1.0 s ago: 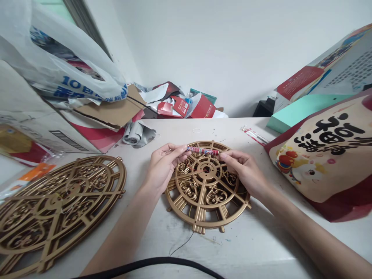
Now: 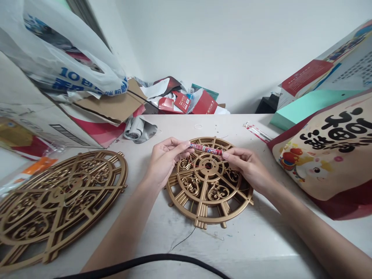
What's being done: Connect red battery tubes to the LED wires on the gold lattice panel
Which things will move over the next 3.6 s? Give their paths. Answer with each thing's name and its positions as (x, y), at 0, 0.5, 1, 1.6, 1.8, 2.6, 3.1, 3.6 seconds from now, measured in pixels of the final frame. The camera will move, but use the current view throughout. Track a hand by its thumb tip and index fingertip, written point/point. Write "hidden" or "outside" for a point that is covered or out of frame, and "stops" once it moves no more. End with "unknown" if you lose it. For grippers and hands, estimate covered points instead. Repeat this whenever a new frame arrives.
red battery tube: (206, 149) (207, 149) (207, 149) (210, 150) (213, 147) (258, 112) (242, 135) (255, 147)
left hand: (192, 144)/(186, 147) (192, 145)/(187, 146) (191, 144)/(186, 146) (196, 144)/(190, 146) (195, 142)/(193, 146) (185, 142)/(184, 139) (174, 138)/(168, 127) (216, 173)/(208, 156)
right hand: (223, 155)/(223, 163) (222, 156)/(221, 162) (224, 152)/(224, 163) (221, 157)/(219, 153) (225, 154)/(223, 151) (273, 125)/(271, 121) (260, 128)/(257, 134) (264, 126)/(262, 139)

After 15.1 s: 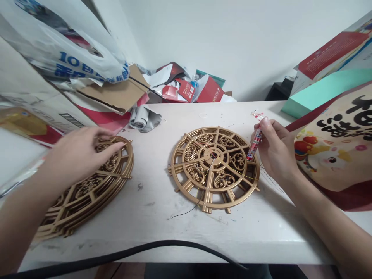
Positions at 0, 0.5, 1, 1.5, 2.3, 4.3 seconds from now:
left hand: (115, 150)/(110, 140) (113, 143)/(129, 141) (120, 144)/(126, 144) stops

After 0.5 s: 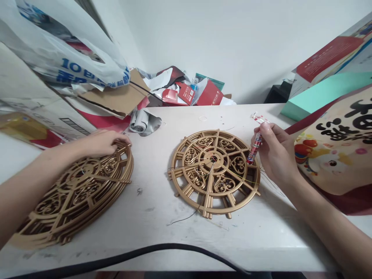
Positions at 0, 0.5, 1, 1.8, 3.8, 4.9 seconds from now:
left hand: (113, 147)/(130, 144) (120, 147)/(127, 148) stops
right hand: (262, 124)/(260, 137) (262, 124)/(260, 137) (261, 125)/(259, 138) (262, 124)/(260, 137) (263, 125)/(258, 138) (234, 142)/(230, 151)

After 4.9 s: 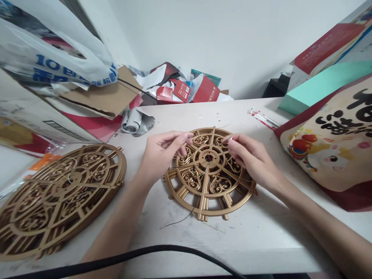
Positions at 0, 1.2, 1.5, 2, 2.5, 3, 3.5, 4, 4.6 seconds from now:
red battery tube: hidden (229, 163) (233, 160) (239, 151) (231, 165) (233, 156) (231, 163) (235, 163) (256, 140)
left hand: (188, 136)/(192, 141) (202, 163)/(206, 167) (204, 174)/(191, 187) (195, 181)/(179, 184) (176, 149)/(175, 155) (180, 157)/(180, 159) (185, 150)/(192, 141) (203, 157)/(208, 158) (195, 160)/(198, 162)
right hand: (229, 140)/(225, 150) (218, 166)/(219, 171) (219, 162)/(228, 170) (221, 156)/(233, 165) (215, 172)/(227, 180) (219, 159)/(219, 161) (220, 165)/(211, 165) (218, 169)/(211, 165) (235, 142)/(233, 143)

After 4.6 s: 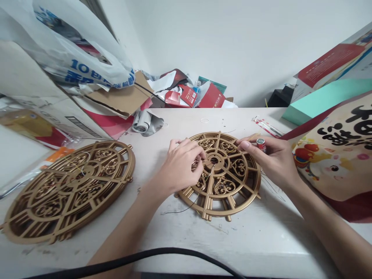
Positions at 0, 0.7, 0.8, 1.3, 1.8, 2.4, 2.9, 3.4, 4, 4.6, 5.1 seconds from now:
red battery tube: (261, 144) (267, 142) (267, 142) (269, 141) (266, 141) (263, 139) (242, 178) (231, 176) (236, 167) (234, 168) (233, 173)
left hand: (202, 161)/(205, 162) (210, 172)/(208, 176) (210, 171)/(208, 176) (206, 153)/(209, 148) (217, 156)/(225, 151) (211, 150)/(203, 138) (209, 175)/(210, 158) (197, 168)/(201, 168) (202, 177)/(201, 180) (205, 176)/(205, 181) (209, 165)/(209, 167)
right hand: (242, 145)/(239, 147) (249, 138)/(246, 148) (250, 138)/(246, 148) (251, 137)/(248, 147) (250, 137)/(246, 147) (251, 135)/(250, 130) (236, 168)/(223, 165) (226, 170)/(218, 170) (230, 164)/(222, 163) (230, 167)/(219, 164) (223, 170)/(213, 166)

